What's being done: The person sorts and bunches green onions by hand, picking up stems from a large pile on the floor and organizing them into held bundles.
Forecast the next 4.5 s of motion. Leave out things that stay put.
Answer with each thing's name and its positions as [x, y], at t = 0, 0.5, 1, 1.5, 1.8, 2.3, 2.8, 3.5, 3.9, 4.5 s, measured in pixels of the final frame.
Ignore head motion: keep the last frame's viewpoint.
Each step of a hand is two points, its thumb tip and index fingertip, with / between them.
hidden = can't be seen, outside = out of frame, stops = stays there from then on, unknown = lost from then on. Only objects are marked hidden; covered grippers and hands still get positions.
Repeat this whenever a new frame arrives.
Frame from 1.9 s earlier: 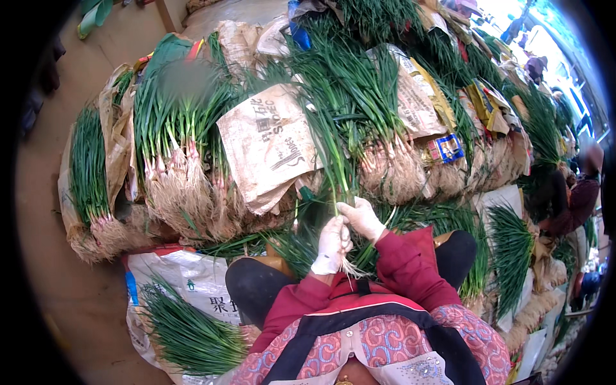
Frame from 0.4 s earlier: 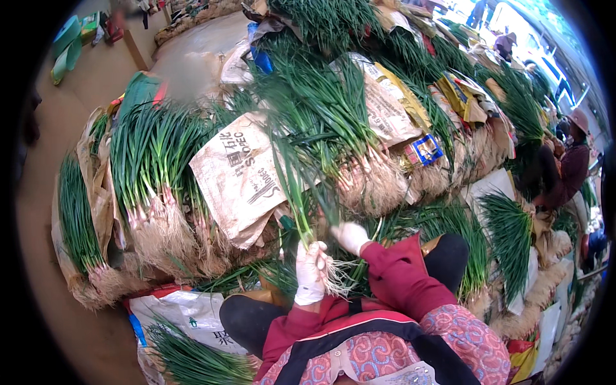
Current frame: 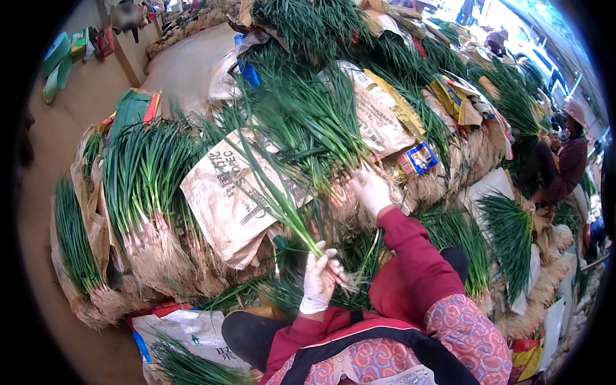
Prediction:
bunch of green onions: [287, 212] [298, 212] [312, 217] [311, 222] [309, 224] [308, 222] [283, 224] [291, 218] [293, 220] [295, 222]
left hand: [324, 257]/[322, 243] [331, 254]/[330, 243] [337, 250]/[337, 245] [333, 252]/[334, 250] [328, 257]/[331, 249] [324, 253]/[329, 256] [310, 249]/[314, 243] [328, 249]/[328, 241] [327, 251]/[324, 246] [324, 252]/[322, 245]
right hand: [354, 180]/[356, 176] [362, 165]/[368, 168] [348, 267]/[350, 269] [340, 234]/[336, 239] [339, 263]/[344, 263] [329, 242]/[332, 248] [345, 207]/[349, 204] [339, 263]/[339, 253] [322, 228]/[319, 236] [345, 233]/[353, 234]

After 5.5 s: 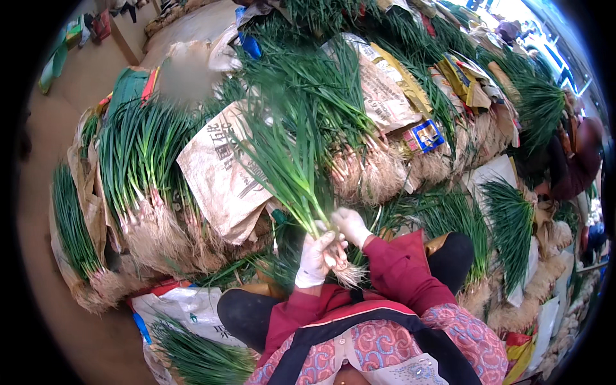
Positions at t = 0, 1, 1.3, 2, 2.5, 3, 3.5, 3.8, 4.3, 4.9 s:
bunch of green onions: [298, 193] [282, 191] [284, 198] [258, 200] [274, 199] [280, 205] [266, 205] [266, 198] [280, 203] [286, 212]
left hand: [330, 236]/[325, 227] [331, 226]/[327, 220] [330, 229]/[326, 225] [307, 237]/[300, 214] [329, 230]/[324, 224] [325, 237]/[318, 230] [312, 237]/[305, 219] [319, 235]/[318, 217] [334, 236]/[330, 226] [329, 251]/[332, 243]
right hand: [332, 215]/[336, 220] [347, 223]/[345, 224] [325, 216]/[324, 223] [384, 144]/[381, 134] [353, 207]/[358, 206] [323, 214]/[315, 223] [357, 156]/[359, 149] [367, 146]/[371, 147] [357, 234]/[357, 226] [329, 243]/[323, 247]

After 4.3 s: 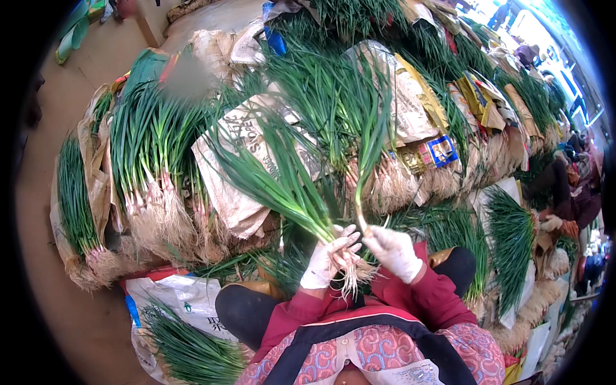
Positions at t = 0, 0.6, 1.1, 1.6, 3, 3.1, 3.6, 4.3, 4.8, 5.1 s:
bunch of green onions: [294, 200] [298, 210] [302, 216] [300, 217] [252, 213] [248, 213] [285, 205] [290, 204] [264, 203] [287, 207]
loose clump of green onions: [352, 114] [352, 114] [352, 114] [352, 114] [342, 106] [361, 96] [372, 119] stops
left hand: [344, 238]/[341, 228] [336, 253]/[341, 245] [340, 255]/[342, 248] [329, 250]/[338, 253] [299, 266]/[293, 229] [299, 269]/[291, 232] [326, 246]/[325, 225] [329, 247]/[328, 225] [307, 249]/[305, 220] [327, 246]/[325, 227]
right hand: [367, 239]/[368, 231] [337, 245]/[329, 249] [345, 215]/[345, 219] [333, 239]/[336, 247] [384, 140]/[382, 122] [406, 135]/[404, 112] [418, 183]/[418, 179] [443, 150]/[443, 142] [368, 283]/[363, 278] [370, 177]/[376, 174]

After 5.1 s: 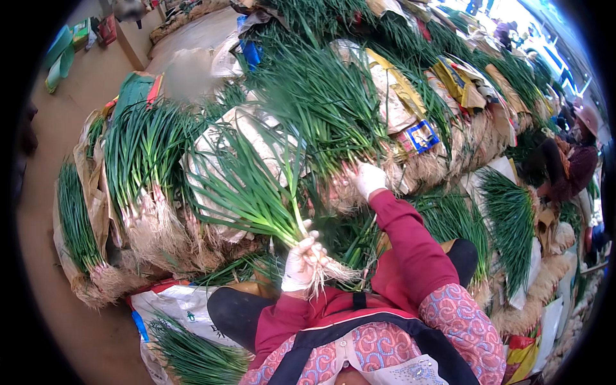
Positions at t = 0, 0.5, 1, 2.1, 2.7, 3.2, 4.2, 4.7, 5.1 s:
bunch of green onions: [269, 207] [287, 214] [282, 223] [270, 234] [270, 221] [279, 223] [266, 224] [263, 215] [264, 220]
left hand: [310, 241]/[308, 224] [333, 251]/[331, 240] [320, 264]/[327, 253] [299, 275]/[300, 244] [310, 254]/[314, 239] [321, 251]/[322, 241] [309, 260]/[307, 251] [305, 251]/[307, 229] [304, 254]/[306, 232]
right hand: [351, 171]/[358, 168] [338, 257]/[338, 255] [326, 225]/[318, 226] [343, 274]/[347, 273] [369, 171]/[372, 169] [334, 244]/[335, 244] [340, 215]/[341, 221] [359, 162]/[365, 158] [352, 164]/[347, 167]

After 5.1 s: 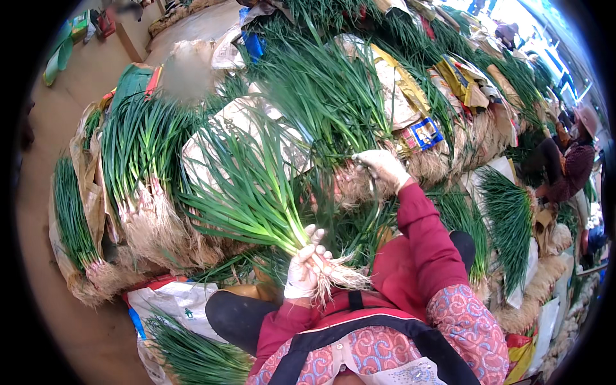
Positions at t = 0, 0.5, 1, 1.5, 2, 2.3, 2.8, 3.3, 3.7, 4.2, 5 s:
bunch of green onions: [269, 214] [267, 211] [270, 211] [282, 207] [271, 216] [285, 218] [283, 217] [287, 222] [268, 218] [275, 213] [285, 217]
left hand: [310, 250]/[311, 227] [309, 250]/[309, 227] [313, 250]/[312, 228] [335, 241]/[333, 227] [318, 252]/[316, 239] [335, 256]/[334, 245] [324, 262]/[327, 251] [326, 264]/[325, 252] [308, 259]/[306, 240] [319, 246]/[322, 232] [327, 255]/[328, 243]
right hand: [359, 158]/[354, 161] [352, 179]/[350, 172] [362, 161]/[365, 161] [333, 204]/[341, 210] [398, 173]/[403, 163] [337, 224]/[330, 225] [325, 221]/[317, 233] [325, 225]/[329, 231] [334, 252]/[340, 249] [357, 199]/[361, 205] [334, 228]/[330, 237]

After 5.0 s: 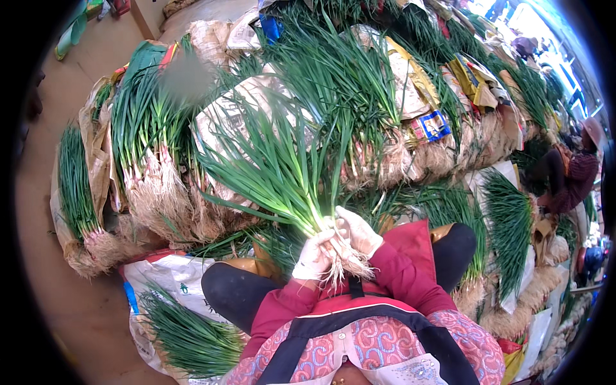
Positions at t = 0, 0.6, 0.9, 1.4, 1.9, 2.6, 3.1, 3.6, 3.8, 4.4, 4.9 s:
bunch of green onions: [291, 193] [262, 186] [278, 186] [286, 191] [290, 197] [288, 198] [290, 201] [247, 198] [248, 198] [242, 195] [240, 189]
loose clump of green onions: [367, 94] [367, 94] [367, 94] [367, 94] [367, 94] [367, 94] [367, 94] [367, 94] [367, 94] [367, 94] [346, 84]
left hand: [329, 233]/[331, 222] [303, 233]/[303, 201] [320, 228]/[326, 212] [328, 231]/[332, 220] [332, 240]/[334, 233] [330, 238]/[335, 229] [330, 243]/[329, 235] [291, 243]/[285, 230] [289, 246]/[285, 231] [285, 244]/[281, 228] [287, 238]/[282, 222]
right hand: [338, 209]/[333, 217] [355, 163]/[363, 159] [355, 177]/[355, 186] [378, 241]/[374, 238] [322, 211]/[320, 219] [333, 200]/[329, 205] [343, 206]/[345, 210] [322, 184]/[324, 164] [338, 233]/[341, 212] [380, 146]/[399, 127] [369, 128]/[375, 106]

